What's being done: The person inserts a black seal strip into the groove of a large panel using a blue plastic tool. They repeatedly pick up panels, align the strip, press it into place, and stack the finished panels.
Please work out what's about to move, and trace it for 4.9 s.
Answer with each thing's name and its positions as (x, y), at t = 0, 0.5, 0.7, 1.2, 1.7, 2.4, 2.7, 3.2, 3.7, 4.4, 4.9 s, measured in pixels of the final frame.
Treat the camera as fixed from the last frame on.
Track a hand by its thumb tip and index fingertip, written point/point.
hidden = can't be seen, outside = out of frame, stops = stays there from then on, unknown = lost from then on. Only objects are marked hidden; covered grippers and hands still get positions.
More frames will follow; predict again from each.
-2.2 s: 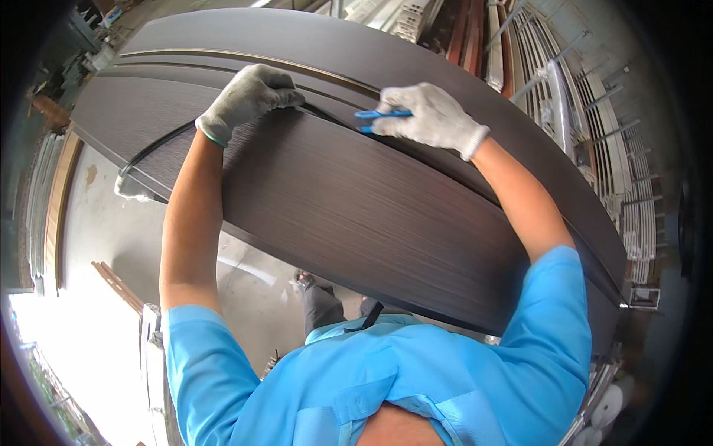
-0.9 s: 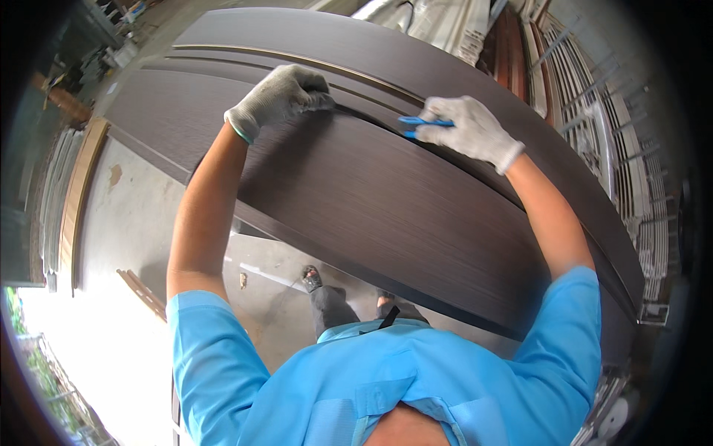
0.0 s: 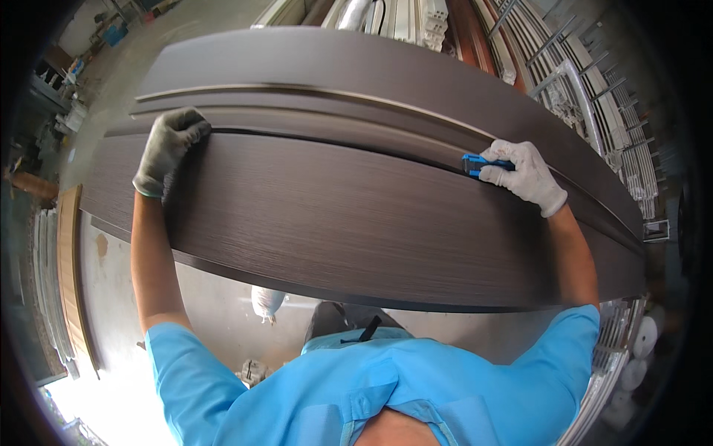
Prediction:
blue plastic seal insertion tool: (483, 164) (314, 122) (411, 138) (331, 117) (345, 125) (214, 111) (227, 112) (226, 114) (148, 117) (127, 119) (120, 123)
black rubber seal strip: (373, 148) (357, 149) (360, 152) (295, 144) (282, 132) (220, 133) (149, 134) (168, 128) (162, 130) (152, 130) (147, 134)
left hand: (206, 127)/(204, 129) (208, 125)/(204, 124) (208, 125)/(207, 123) (171, 152)/(173, 157) (138, 121)/(141, 121) (135, 123)/(136, 129) (90, 161)/(92, 166) (110, 133)/(119, 133) (112, 134)/(120, 133) (117, 135)/(122, 134) (119, 135)/(124, 135)
right hand: (479, 174)/(484, 163) (312, 135)/(332, 123) (401, 151)/(415, 143) (324, 129)/(343, 118) (337, 137)/(355, 128) (207, 123)/(226, 111) (221, 122)/(236, 111) (220, 125)/(232, 113) (143, 129)/(157, 115) (124, 129)/(135, 116) (117, 132)/(126, 117)

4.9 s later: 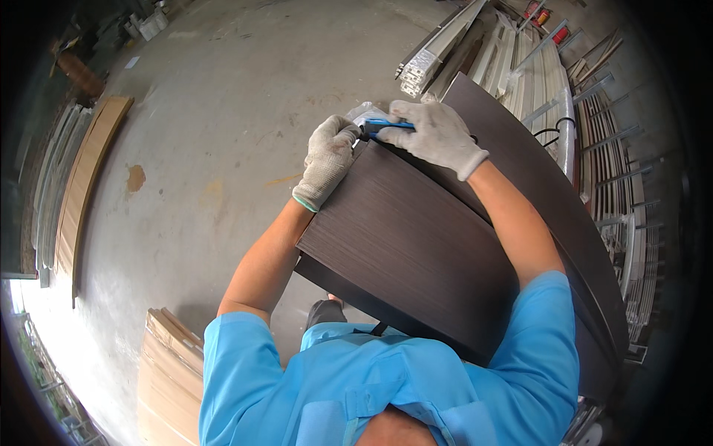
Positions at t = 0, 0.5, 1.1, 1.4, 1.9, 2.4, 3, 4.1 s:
blue plastic seal insertion tool: (387, 126) (423, 140) (523, 164) (547, 209) (428, 222) (296, 182) (328, 187) (340, 187)
black rubber seal strip: (474, 212) (485, 217) (545, 278) (545, 278) (545, 278) (533, 256) (520, 244) (516, 244)
left hand: (351, 128)/(354, 132) (357, 127)/(359, 130) (439, 167)/(433, 143) (500, 244)/(505, 228) (380, 181)/(411, 153) (331, 149)/(342, 159) (306, 136)/(301, 154) (306, 133)/(292, 151)
right hand: (382, 139)/(394, 124) (412, 154)/(427, 143) (542, 132)/(519, 118) (565, 218)/(574, 185) (426, 282)/(450, 232) (266, 223)/(282, 218) (303, 197)/(315, 205) (320, 192)/(328, 198)

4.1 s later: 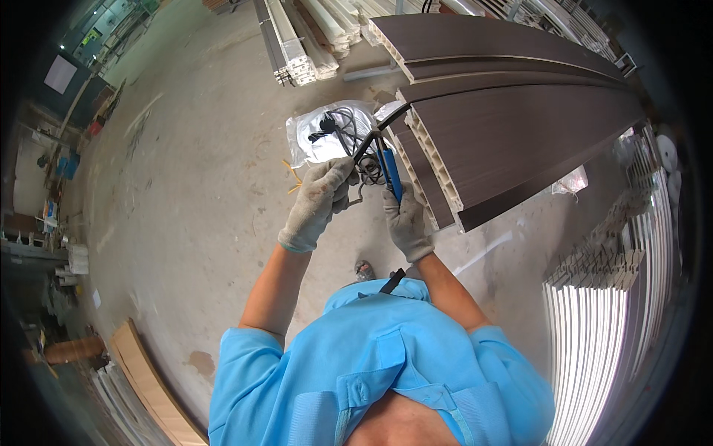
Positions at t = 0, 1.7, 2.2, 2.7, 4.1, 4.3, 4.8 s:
blue plastic seal insertion tool: (391, 174) hidden hidden hidden (630, 185) (634, 156) (591, 63)
black rubber seal strip: (535, 85) (511, 64) stops
black rubber seal strip: hidden hidden (651, 187) (632, 75) (548, 39) stops
left hand: (348, 158)/(351, 182) (524, 82)/(514, 44) (606, 124)/(598, 116) (605, 63)/(598, 60) (545, 60)/(530, 54) (547, 61)/(533, 59) (548, 72)/(536, 67)

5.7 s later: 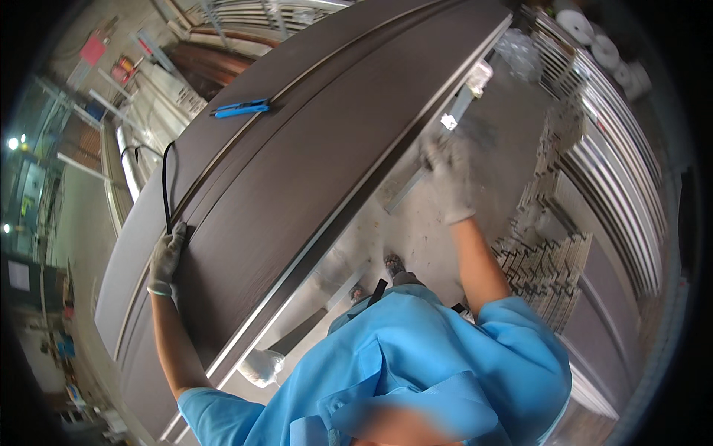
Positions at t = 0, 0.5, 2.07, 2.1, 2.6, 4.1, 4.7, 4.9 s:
long dark brown wood-grain panel: (278, 195) (288, 173) (494, 263) (504, 264) (566, 305) (556, 388) (526, 402) (523, 402)
black rubber seal strip: (239, 165) (242, 163) (562, 340) (569, 339) (614, 345) (592, 404) (567, 408) (564, 406)
left hand: (181, 227)/(186, 234) (168, 240)/(160, 261) outside outside outside/(523, 425) (592, 390)/(590, 382) (576, 403)/(572, 398) (572, 403)/(568, 400)
right hand: (417, 135)/(415, 133) (406, 149)/(393, 148) (595, 362)/(582, 325) (598, 365)/(587, 329) (611, 385)/(602, 361) (578, 431)/(576, 423) (558, 427)/(552, 424) (555, 425)/(549, 422)

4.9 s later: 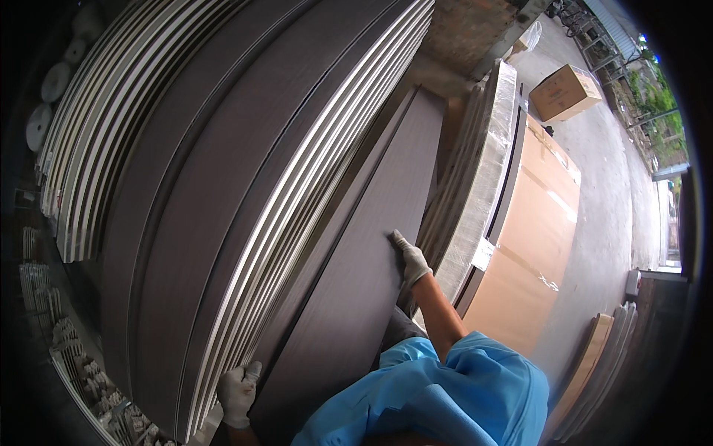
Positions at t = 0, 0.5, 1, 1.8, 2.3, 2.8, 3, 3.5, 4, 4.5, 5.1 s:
long dark brown wood-grain panel: (348, 279) (353, 247) (346, 244) (324, 343) (307, 304) (314, 296) (307, 299) (301, 311) (298, 313) (300, 314) (297, 304)
black rubber seal strip: (325, 265) (334, 234) (325, 235) (301, 341) (288, 299) (295, 293) (291, 297) (285, 312) (283, 313) (283, 312) (287, 301)
left hand: (259, 363)/(253, 374) (284, 309)/(277, 329) (296, 270)/(290, 282) (276, 380)/(272, 388) (265, 339)/(263, 343) (276, 328)/(272, 334) (271, 330)/(269, 334) (276, 362)/(281, 363) (275, 362)/(281, 363) (272, 362)/(277, 363) (281, 358)/(275, 363)
right hand: (393, 230)/(386, 240) (395, 205)/(393, 216) (375, 240)/(371, 248) (369, 280)/(368, 283) (324, 287)/(338, 286) (326, 286)/(337, 288) (322, 289)/(330, 293) (318, 299)/(330, 304) (314, 302)/(325, 303) (313, 305)/(324, 305) (306, 307)/(307, 297)

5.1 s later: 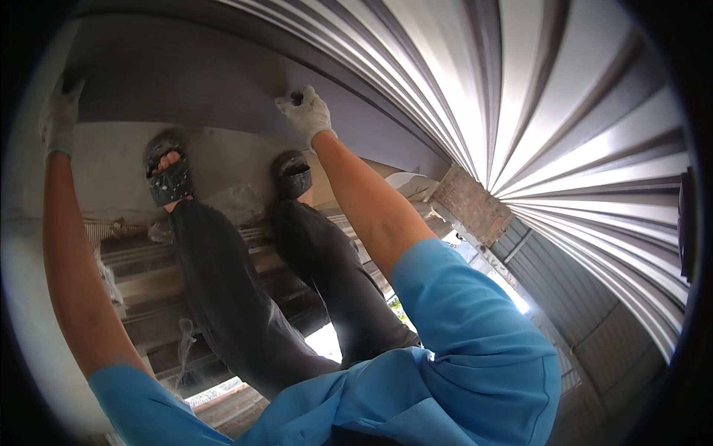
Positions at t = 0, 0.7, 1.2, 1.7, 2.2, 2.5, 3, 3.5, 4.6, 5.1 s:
long dark brown wood-grain panel: (290, 84) (314, 125) (314, 125) (314, 125) (314, 125) (314, 125) (314, 125) (314, 125) (314, 125) hidden
black rubber seal strip: (312, 69) (334, 102) (334, 102) (334, 102) hidden hidden hidden hidden hidden hidden
left hand: (83, 76)/(64, 67) (160, 243)/(125, 241) (181, 398)/(172, 384) unknown
right hand: (280, 104)/(296, 99) (355, 188)/(360, 183) (435, 411)/(427, 355) unknown

